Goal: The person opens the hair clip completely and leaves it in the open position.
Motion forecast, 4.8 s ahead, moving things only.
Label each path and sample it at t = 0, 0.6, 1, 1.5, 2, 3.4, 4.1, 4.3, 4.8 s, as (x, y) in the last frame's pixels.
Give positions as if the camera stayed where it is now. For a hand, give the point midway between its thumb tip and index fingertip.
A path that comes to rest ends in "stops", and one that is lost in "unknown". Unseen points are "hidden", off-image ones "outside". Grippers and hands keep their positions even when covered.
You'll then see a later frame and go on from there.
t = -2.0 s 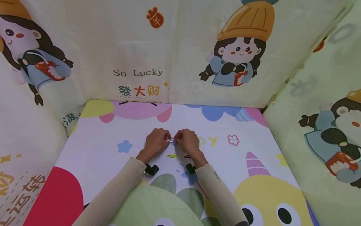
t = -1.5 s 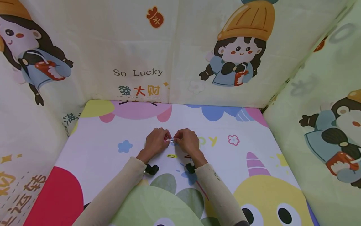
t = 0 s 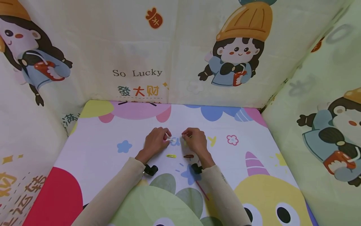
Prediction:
left hand: (169, 139) (173, 139) (176, 139) (179, 138) (181, 137) (181, 137) (179, 135) stops
right hand: (182, 136) (187, 136) (190, 137) (193, 137) (192, 138) (189, 135) (186, 136) stops

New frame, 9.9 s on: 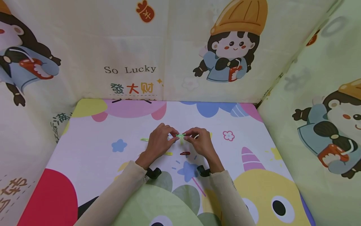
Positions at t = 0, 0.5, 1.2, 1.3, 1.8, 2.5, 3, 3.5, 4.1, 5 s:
left hand: (178, 137) (177, 138) (178, 138) (177, 138) (178, 138) (178, 136) (172, 125) (161, 126) (160, 125) (154, 126)
right hand: (183, 137) (183, 137) (183, 138) (183, 138) (184, 139) (185, 138) (187, 132) (183, 126) (180, 123) (181, 122)

